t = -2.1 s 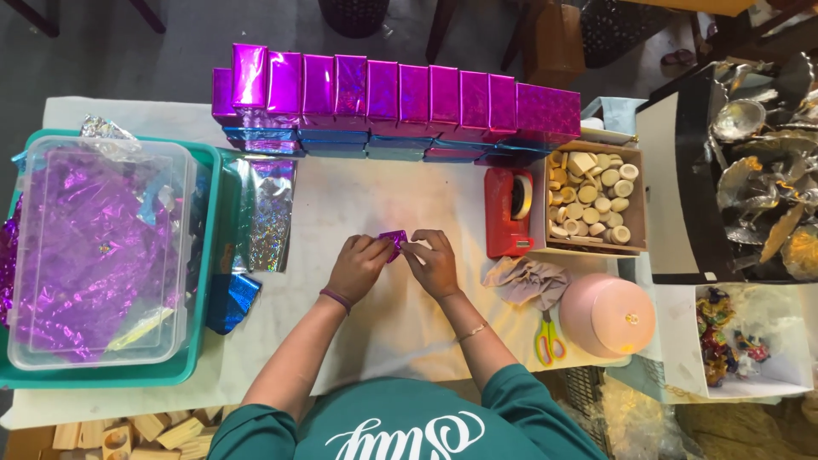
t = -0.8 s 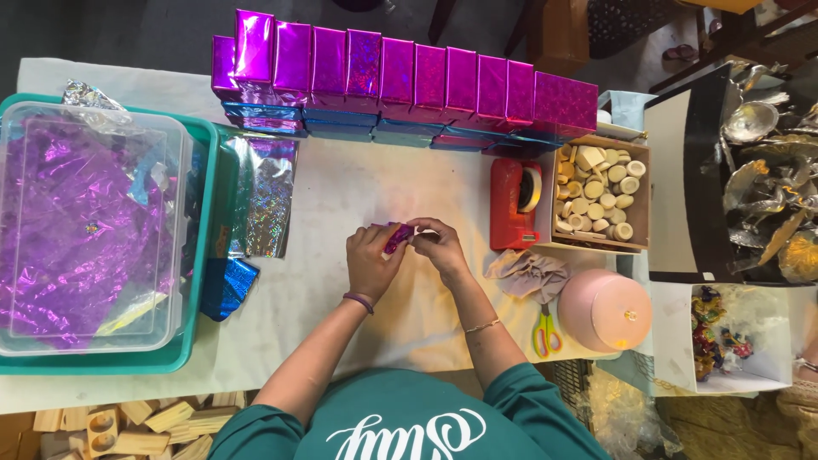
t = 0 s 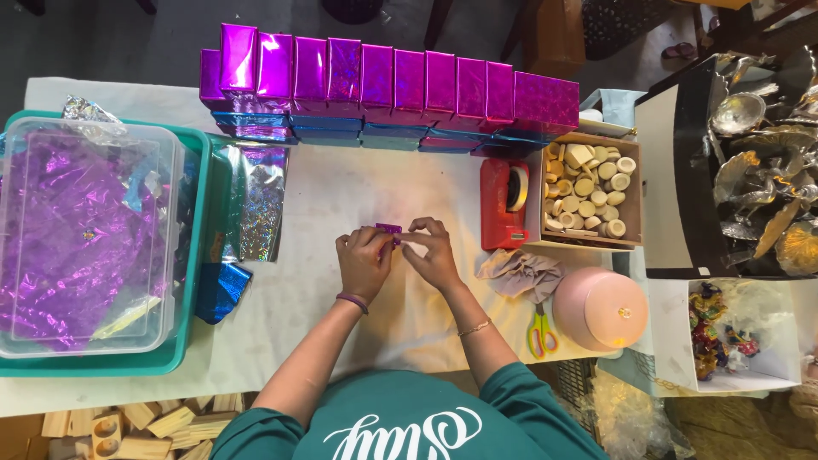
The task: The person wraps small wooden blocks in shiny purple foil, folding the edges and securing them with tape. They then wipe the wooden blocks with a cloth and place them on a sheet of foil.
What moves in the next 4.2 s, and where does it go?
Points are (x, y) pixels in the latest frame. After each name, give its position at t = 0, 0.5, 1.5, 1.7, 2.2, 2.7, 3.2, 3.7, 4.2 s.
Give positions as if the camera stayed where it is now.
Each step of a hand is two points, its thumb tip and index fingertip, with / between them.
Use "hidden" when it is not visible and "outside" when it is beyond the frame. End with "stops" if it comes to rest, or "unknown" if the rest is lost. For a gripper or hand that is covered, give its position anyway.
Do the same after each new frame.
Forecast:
right hand: (402, 247)/(399, 236) (407, 251)/(397, 243) (474, 266)/(492, 254) (474, 270)/(494, 273) (536, 243)/(550, 228) (534, 232)/(539, 227) (531, 216)/(530, 219) (520, 237)/(517, 241) (492, 261)/(492, 258)

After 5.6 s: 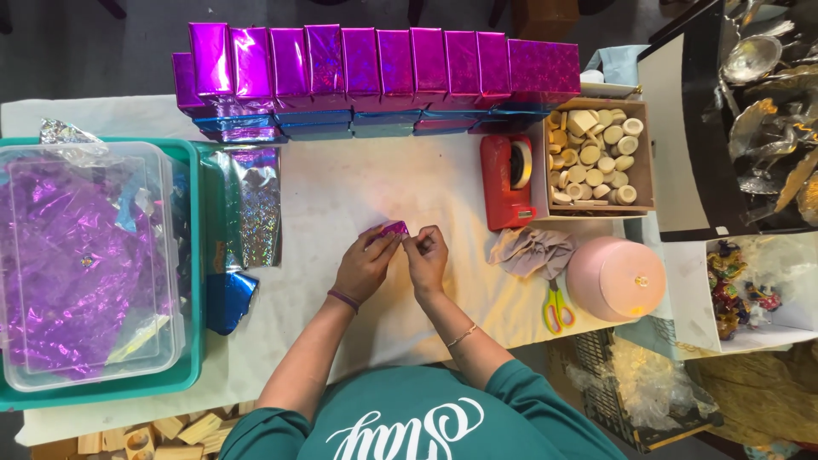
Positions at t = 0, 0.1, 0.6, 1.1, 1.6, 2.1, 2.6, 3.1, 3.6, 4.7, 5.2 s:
small box wrapped in purple foil: (394, 233) (393, 231) (390, 232) (393, 233) (391, 232) (386, 233) (401, 254) (401, 254) (401, 254) (393, 229) (391, 228)
left hand: (388, 252)/(398, 237) (388, 249)/(399, 233) (382, 246)/(394, 228) (381, 249)/(395, 230) (386, 245)/(387, 222) (377, 233)/(374, 222) (437, 269)/(431, 246) (386, 268)/(391, 261) (393, 282)/(398, 277) (385, 235)/(383, 226) (387, 235)/(381, 232)
right hand: (405, 235)/(419, 241) (404, 234)/(417, 240) (401, 235)/(419, 244) (405, 237)/(429, 238) (397, 231)/(401, 221) (395, 229)/(396, 219) (505, 238)/(470, 220) (437, 297)/(423, 250) (445, 248)/(418, 268) (424, 235)/(423, 238) (401, 232)/(404, 238)

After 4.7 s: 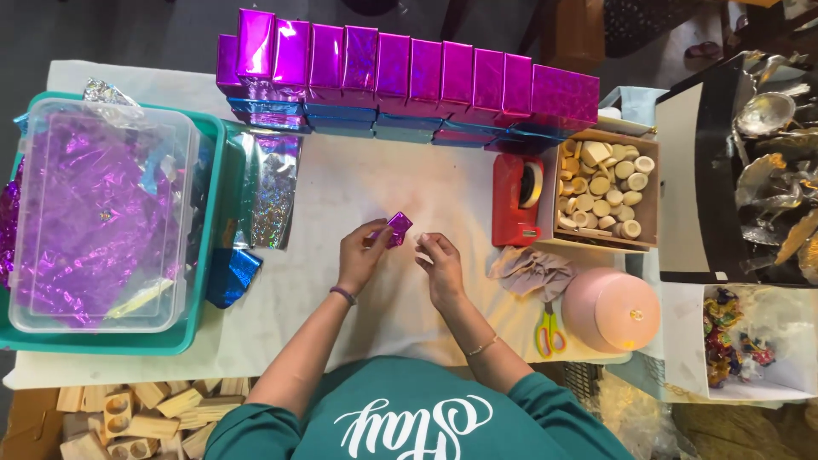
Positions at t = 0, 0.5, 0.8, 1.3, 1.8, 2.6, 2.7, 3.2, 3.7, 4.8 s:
small box wrapped in purple foil: (397, 229) (395, 228) (394, 228) (393, 228) (394, 227) (438, 228) (430, 231) (408, 241) (409, 241) (395, 238)
left hand: (389, 232)/(388, 224) (391, 233)/(385, 229) (391, 234)/(387, 231) (389, 229)/(382, 230) (403, 239)/(390, 216) (414, 238)/(397, 210) (418, 241)/(396, 203) (402, 246)/(406, 216) (422, 260)/(408, 241) (395, 231)/(399, 234)
right hand: (426, 238)/(424, 241) (404, 232)/(407, 239) (402, 232)/(405, 239) (399, 233)/(400, 239) (429, 234)/(432, 243) (432, 242)/(442, 214) (424, 244)/(431, 217) (404, 261)/(407, 238) (408, 263)/(411, 252) (400, 250)/(403, 230)

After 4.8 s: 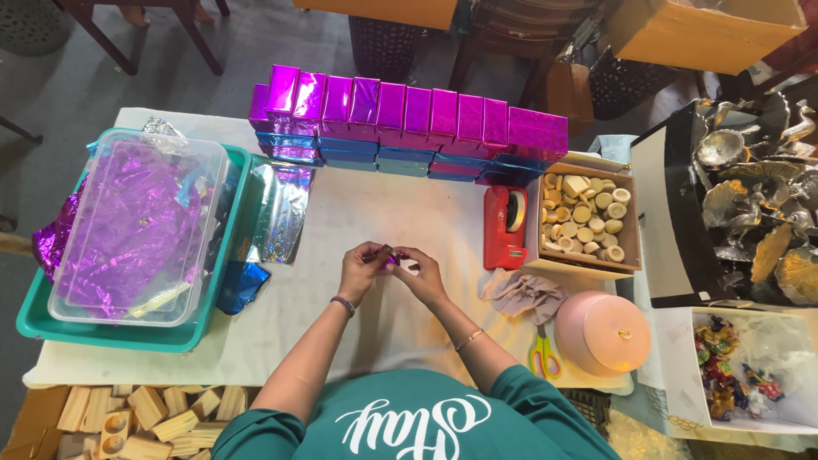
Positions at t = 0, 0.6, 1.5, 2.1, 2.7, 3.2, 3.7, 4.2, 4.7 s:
left hand: (386, 249)/(389, 252) (378, 265)/(364, 248) (381, 263)/(374, 248) (381, 264)/(372, 245) (389, 266)/(376, 253) (384, 259)/(377, 259) (387, 258)/(377, 260) (385, 258)/(376, 259) (404, 259)/(388, 249)
right hand: (390, 266)/(394, 249) (391, 260)/(393, 254) (391, 262)/(395, 255) (392, 262)/(395, 253) (396, 262)/(397, 249) (407, 265)/(406, 247) (403, 257)/(398, 254) stops

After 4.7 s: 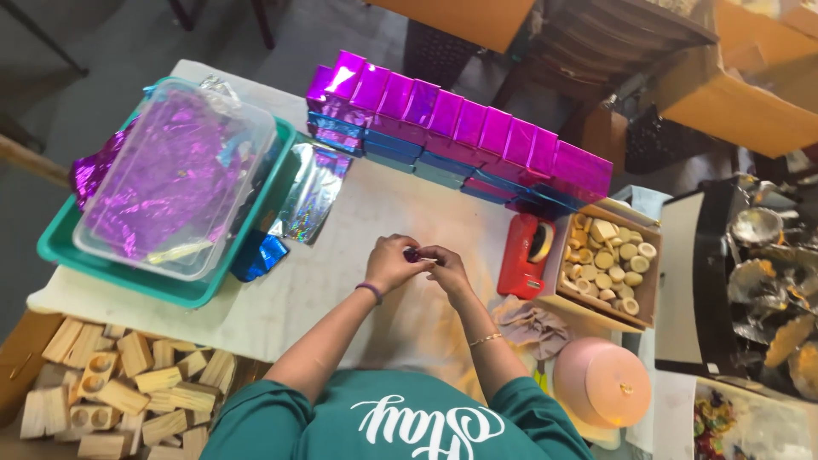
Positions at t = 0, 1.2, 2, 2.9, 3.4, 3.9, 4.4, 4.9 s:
left hand: (431, 265)/(417, 251) (410, 262)/(398, 238) (409, 265)/(407, 243) (406, 290)/(418, 269) (402, 264)/(396, 240) (406, 272)/(411, 265) (401, 281)/(409, 275) (397, 286)/(409, 278)
right hand: (424, 262)/(419, 252) (426, 260)/(422, 254) (418, 266)/(420, 257) (414, 267)/(419, 255) (420, 265)/(416, 255) (415, 281)/(421, 266) (423, 281)/(421, 272) (416, 272)/(421, 268)

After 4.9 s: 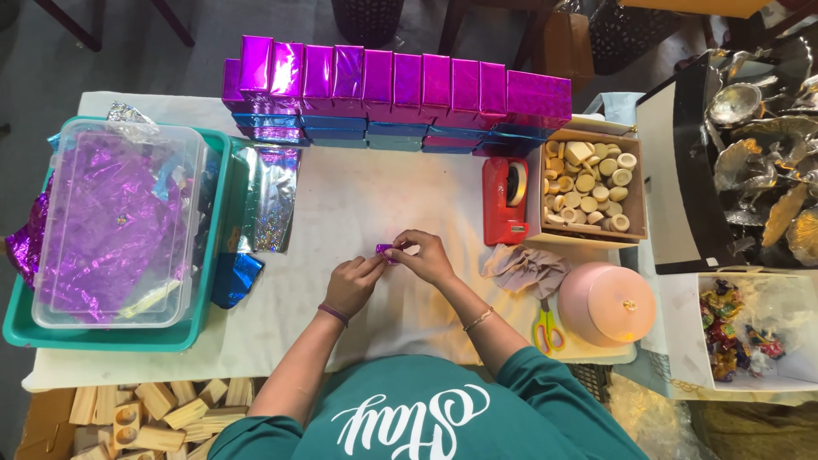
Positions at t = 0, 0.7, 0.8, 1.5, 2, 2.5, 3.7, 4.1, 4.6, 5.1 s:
small box wrapped in purple foil: (385, 252) (382, 254) (387, 254) (348, 233) (339, 232) (308, 218) (360, 233) stops
left hand: (374, 271)/(383, 261) (385, 263)/(382, 246) (387, 263)/(384, 249) (350, 269)/(329, 250) (310, 242)/(301, 226) (264, 222)/(277, 212) (363, 242)/(351, 230) (360, 245)/(351, 234) stops
right hand: (388, 253)/(394, 246) (389, 256)/(391, 249) (396, 246)/(399, 236) (523, 217)/(527, 214) (516, 215)/(520, 216) (518, 220)/(519, 220) (385, 254)/(384, 251) (372, 245)/(384, 233) (366, 245)/(381, 236) (371, 246)/(383, 225)

